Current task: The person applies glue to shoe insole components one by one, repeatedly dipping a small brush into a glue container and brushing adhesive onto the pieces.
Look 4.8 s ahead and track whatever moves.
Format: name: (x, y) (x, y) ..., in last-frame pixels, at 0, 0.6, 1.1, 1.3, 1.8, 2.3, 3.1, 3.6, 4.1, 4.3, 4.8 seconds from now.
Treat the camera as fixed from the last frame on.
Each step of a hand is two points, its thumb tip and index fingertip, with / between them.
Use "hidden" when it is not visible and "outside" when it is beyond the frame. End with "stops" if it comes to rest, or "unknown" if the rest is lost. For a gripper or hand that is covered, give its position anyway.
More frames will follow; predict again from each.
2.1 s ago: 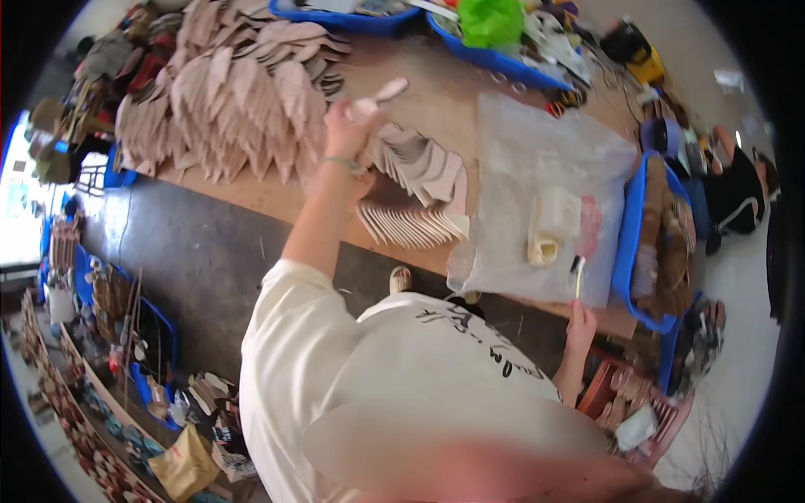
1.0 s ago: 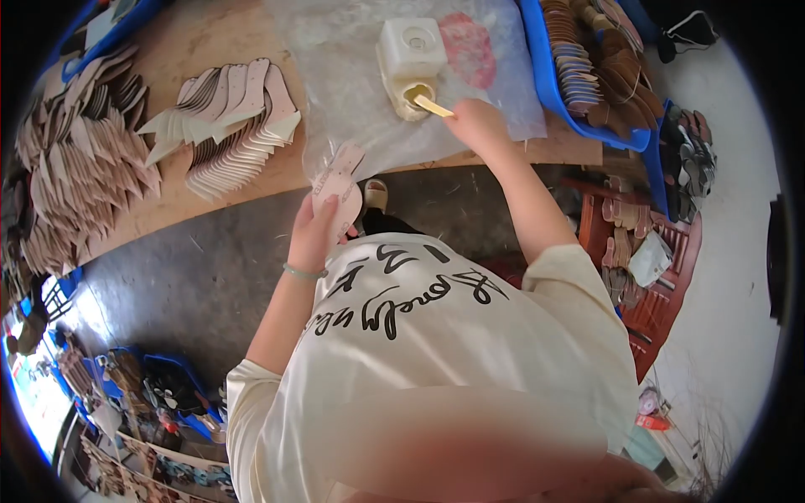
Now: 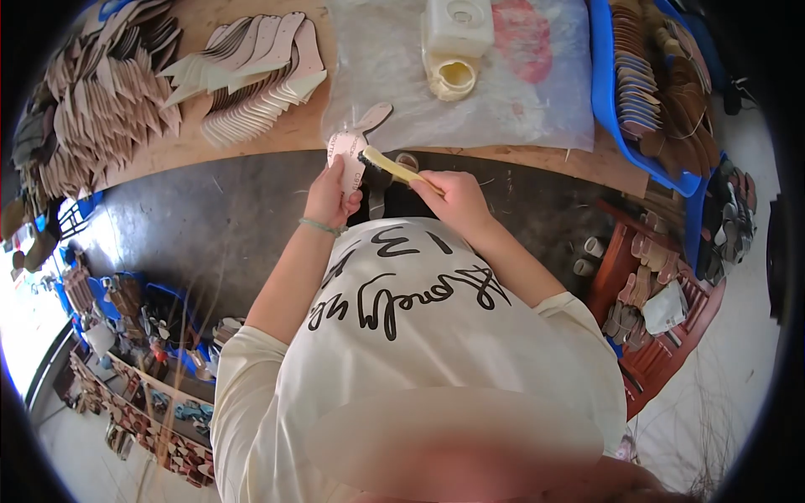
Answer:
small yellow-handled glue brush: (395, 169) (405, 137) (404, 124) (412, 114) (384, 111) (364, 140) (467, 79) (475, 95) (436, 135) (403, 164) (414, 134)
pink insole with cream toe: (351, 146) (350, 143) (346, 138) (347, 136) (349, 142) (357, 147) (340, 131) (343, 134) (369, 140) stops
left hand: (339, 156)/(353, 165) (334, 156)/(345, 169) (328, 151)/(342, 162) (329, 151)/(342, 164) (337, 157)/(337, 160) (352, 161)/(338, 172) (337, 162)/(309, 149) (333, 171)/(341, 175) (356, 165)/(357, 172) stops
right hand: (416, 184)/(419, 183) (418, 149)/(425, 158) (418, 140)/(427, 150) (422, 129)/(434, 142) (398, 124)/(414, 133) (386, 152)/(403, 158) (481, 90)/(496, 97) (490, 109)/(499, 119) (458, 149)/(461, 155) (426, 174)/(429, 176) (426, 151)/(437, 159)

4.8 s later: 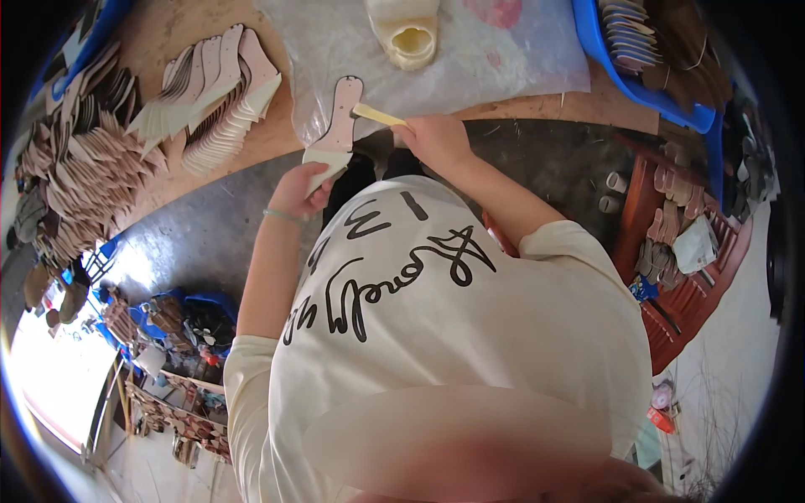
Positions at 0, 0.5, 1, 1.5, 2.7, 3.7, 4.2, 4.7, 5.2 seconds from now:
small yellow-handled glue brush: (381, 117) (376, 81) (349, 109) (331, 148) (427, 37) (68, 119) (136, 69) (147, 67) (156, 54)
pink insole with cream toe: (337, 136) (337, 134) (336, 136) (341, 134) (252, 166) (102, 209) (50, 205) (56, 189) (56, 189)
left hand: (324, 165)/(330, 170) (324, 167)/(330, 171) (325, 170)/(330, 174) (339, 175)/(343, 178) (244, 232)/(262, 226) (120, 240)/(127, 241) (58, 214)/(59, 210) (66, 183)/(61, 193) (81, 178)/(77, 181)
right hand: (397, 131)/(413, 135) (391, 94)/(404, 98) (367, 118)/(384, 117) (348, 152)/(366, 153) (442, 84)/(440, 79) (86, 165)/(97, 137) (147, 126)/(174, 96) (151, 122)/(182, 93) (160, 104)/(189, 83)

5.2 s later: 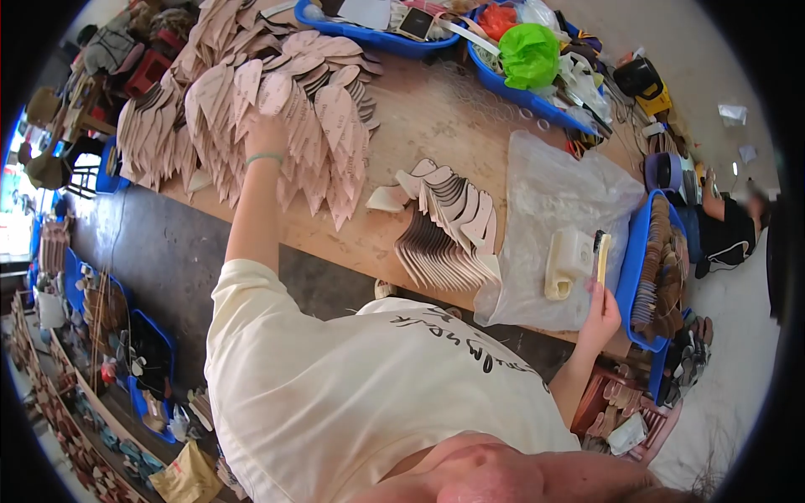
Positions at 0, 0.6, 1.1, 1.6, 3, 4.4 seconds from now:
small yellow-handled glue brush: (602, 262) (599, 268) (586, 285) (584, 284) (577, 299) (572, 309)
pink insole with cream toe: (337, 122) (336, 116) (325, 97) (332, 118) (453, 187) (501, 298)
left hand: (278, 125)/(264, 118) (354, 135)/(318, 112) (353, 118)/(329, 106) (364, 154)/(345, 144) (471, 226)/(462, 199) (516, 304)/(517, 305)
right hand: (599, 286)/(596, 284) (595, 292)/(594, 290) (582, 304)/(579, 304) (581, 303)/(578, 302) (583, 310)/(582, 320) (576, 324)/(573, 327)

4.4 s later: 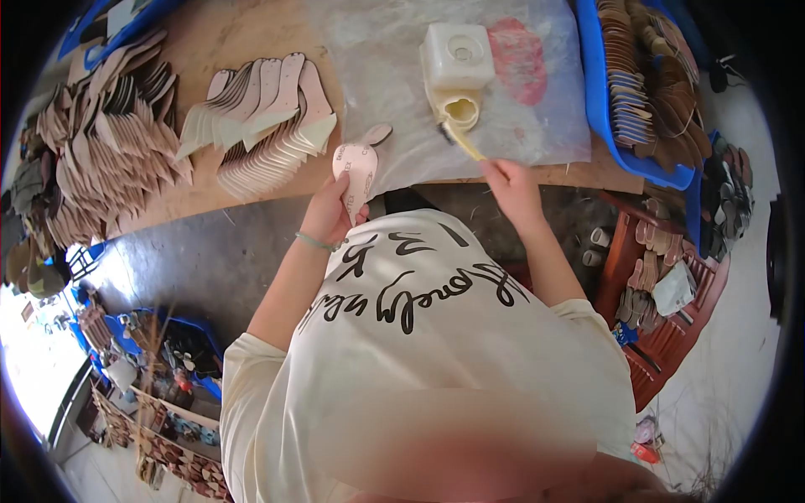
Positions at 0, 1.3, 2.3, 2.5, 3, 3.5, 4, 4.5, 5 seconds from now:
small yellow-handled glue brush: (465, 143) (395, 128) (483, 120) (473, 117) (491, 136) (397, 183) (400, 168) (414, 137) (394, 117)
pink insole with cream toe: (356, 165) (351, 169) (356, 164) (353, 156) (353, 157) (369, 158) (369, 156) stops
left hand: (344, 173)/(357, 171) (335, 189)/(336, 191) (345, 196)/(330, 166) (347, 187)/(325, 155) (340, 183)/(343, 198) (350, 178)/(354, 186) (356, 184)/(354, 188) stops
right hand: (480, 166)/(484, 171) (403, 141)/(420, 150) (495, 131)/(510, 143) (487, 129)/(501, 135) (499, 150)/(510, 160) (418, 192)/(422, 197) (419, 179)/(427, 187) (423, 153)/(435, 163) (403, 136)/(414, 143)

